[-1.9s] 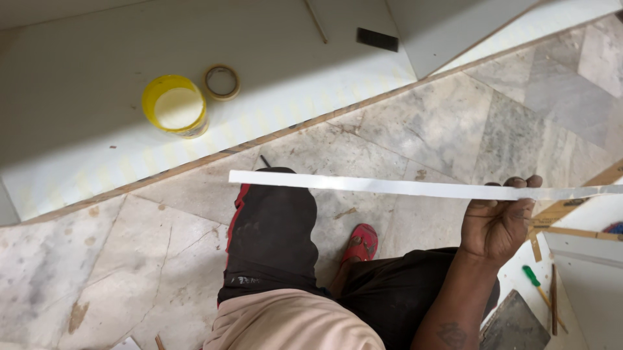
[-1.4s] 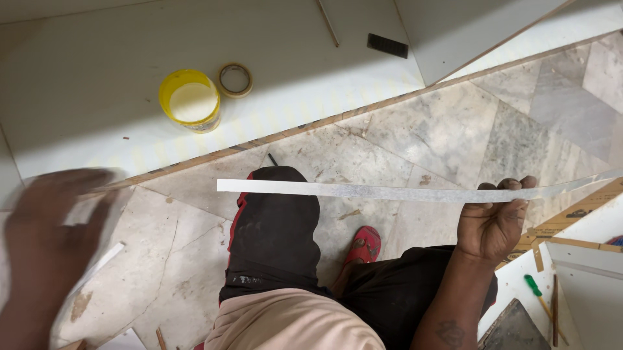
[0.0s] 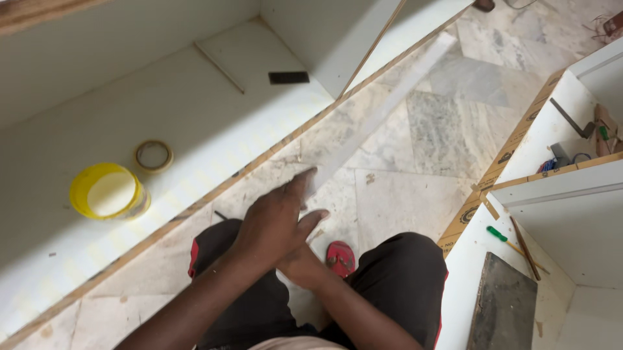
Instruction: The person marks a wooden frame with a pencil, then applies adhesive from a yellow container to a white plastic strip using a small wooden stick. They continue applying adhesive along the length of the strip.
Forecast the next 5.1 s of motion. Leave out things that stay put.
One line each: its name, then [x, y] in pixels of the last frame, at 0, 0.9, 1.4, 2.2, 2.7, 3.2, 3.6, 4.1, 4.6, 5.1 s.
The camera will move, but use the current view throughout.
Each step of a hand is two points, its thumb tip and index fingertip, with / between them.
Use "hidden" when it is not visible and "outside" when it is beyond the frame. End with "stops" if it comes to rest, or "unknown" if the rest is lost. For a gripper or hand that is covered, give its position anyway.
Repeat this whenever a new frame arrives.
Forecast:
long white edge-banding strip: [326, 173] [321, 202] [319, 203] [313, 205] [314, 203] [311, 205] [311, 205] [309, 206] [309, 204] [315, 207]
left hand: [326, 213]/[311, 171] [312, 234]/[307, 200] [309, 236]/[303, 201] [304, 232]/[299, 200] [309, 234]/[300, 201] [303, 231]/[298, 197] [305, 231]/[298, 198] [307, 230]/[298, 197] [307, 229]/[297, 198] [313, 237]/[303, 202]
right hand: [265, 250]/[263, 226] [358, 173]/[355, 178] [383, 169]/[364, 186] [351, 176]/[345, 184] [362, 182]/[343, 192] [349, 178]/[343, 180] [352, 179]/[344, 179] [350, 177]/[340, 181] [342, 177]/[336, 184] [361, 175]/[348, 189]

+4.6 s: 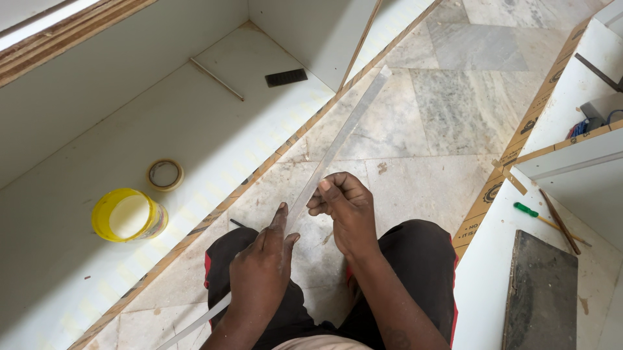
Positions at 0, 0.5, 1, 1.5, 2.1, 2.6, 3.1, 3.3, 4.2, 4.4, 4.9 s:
long white edge-banding strip: [295, 212] [300, 215] [296, 214] [295, 216] [292, 212] [288, 212] [293, 217] [286, 223] [296, 214] stops
left hand: [297, 238]/[282, 208] [303, 245]/[287, 211] [300, 243]/[284, 211] [298, 242]/[283, 212] [300, 235]/[284, 205] [295, 233]/[281, 202] [297, 239]/[283, 210] [302, 239]/[285, 201] [303, 232]/[294, 196] stops
right hand: [325, 181]/[320, 188] [344, 176]/[333, 192] [333, 181]/[323, 188] [332, 181]/[325, 183] [335, 180]/[318, 197] [326, 187]/[318, 192] [321, 187]/[317, 189] [319, 188]/[311, 191] [339, 159]/[337, 164] [345, 160]/[339, 165] [347, 151]/[339, 156]

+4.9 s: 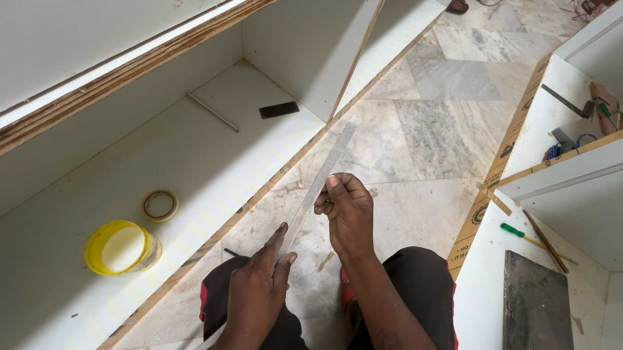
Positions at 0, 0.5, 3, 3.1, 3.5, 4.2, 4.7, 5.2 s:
long white edge-banding strip: [288, 240] [288, 240] hidden hidden [222, 311] outside [88, 346] [90, 349]
small flat white and brown spreader stick: hidden hidden [440, 179] [435, 175] [344, 171] [120, 243] [131, 210] [132, 203]
right hand: [334, 177]/[328, 182] [347, 175]/[334, 192] [457, 187]/[463, 184] [454, 181]/[460, 180] [361, 180]/[366, 176] [137, 233]/[125, 234] [133, 201]/[134, 199] [140, 195]/[137, 194]

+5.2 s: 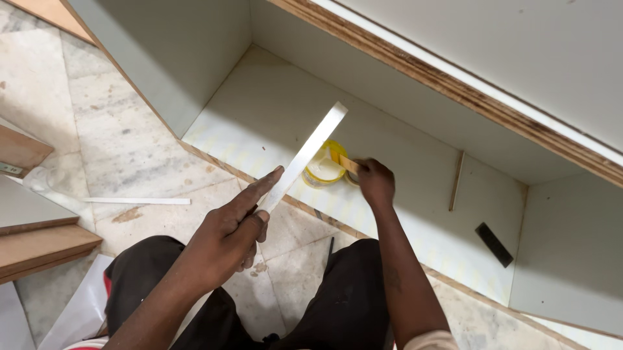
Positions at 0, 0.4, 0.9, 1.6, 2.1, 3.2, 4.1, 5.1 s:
long white edge-banding strip: [272, 199] [281, 177] [290, 178] [298, 179] [299, 182] [298, 187] [299, 192] [303, 193]
small flat white and brown spreader stick: [349, 165] [350, 179] [366, 165] [353, 160] [381, 157] [401, 154] [426, 147] [389, 167]
left hand: [266, 213]/[276, 171] [276, 184]/[290, 149] [283, 182]/[300, 157] [289, 186]/[307, 156] [287, 192]/[308, 163] [286, 198]/[307, 170] [285, 205]/[307, 174] [291, 204]/[311, 176]
right hand: [359, 169]/[358, 166] [358, 198]/[353, 195] [383, 183]/[376, 180] [359, 194]/[360, 179] [389, 189]/[390, 174] [411, 182]/[411, 169] [429, 181]/[430, 168] [396, 199]/[398, 185]

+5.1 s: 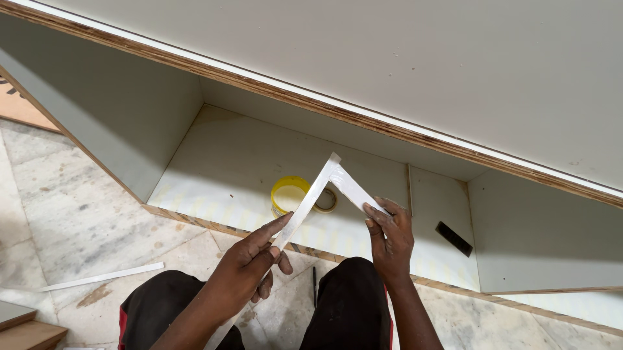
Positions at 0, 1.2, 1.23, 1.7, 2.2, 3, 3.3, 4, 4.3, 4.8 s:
small flat white and brown spreader stick: [355, 192] [383, 180] [380, 182] [381, 177] [382, 177] [377, 170] [366, 175] [363, 169] [361, 184] [330, 203]
right hand: [368, 220]/[366, 207] [395, 209]/[394, 196] [393, 210]/[392, 197] [391, 204]/[390, 192] [393, 208]/[394, 195] [384, 198]/[384, 186] [376, 202]/[376, 190] [381, 195]/[378, 182] [379, 214]/[375, 199] [350, 233]/[343, 217]

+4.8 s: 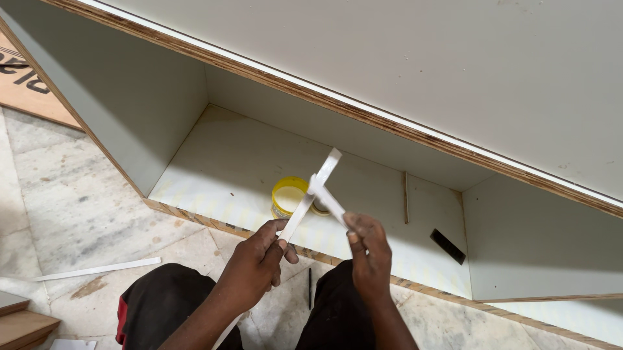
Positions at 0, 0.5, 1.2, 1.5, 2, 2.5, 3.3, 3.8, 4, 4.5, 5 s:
long white edge-banding strip: [289, 229] [288, 225] [289, 222] [288, 220] stops
small flat white and brown spreader stick: [332, 204] [320, 216] [325, 191] [342, 181] [312, 202] [312, 201] [336, 186] [331, 178] [315, 194] [319, 192] [359, 195]
left hand: [285, 241]/[294, 227] [282, 237]/[294, 225] [284, 235]/[294, 220] [283, 234]/[293, 218] [282, 232]/[292, 216] [284, 225]/[295, 213] [284, 216]/[296, 201] [283, 218]/[296, 202] [283, 216]/[295, 201] [283, 217]/[295, 201] [282, 210]/[290, 203]
right hand: [350, 234]/[344, 218] [331, 244]/[331, 226] [341, 222]/[337, 206] [354, 217]/[353, 201] [343, 222]/[336, 207] [333, 225]/[327, 210] [356, 217]/[352, 202] [343, 210]/[339, 194] [332, 221]/[327, 206] [339, 218]/[333, 203] [333, 215]/[330, 212]

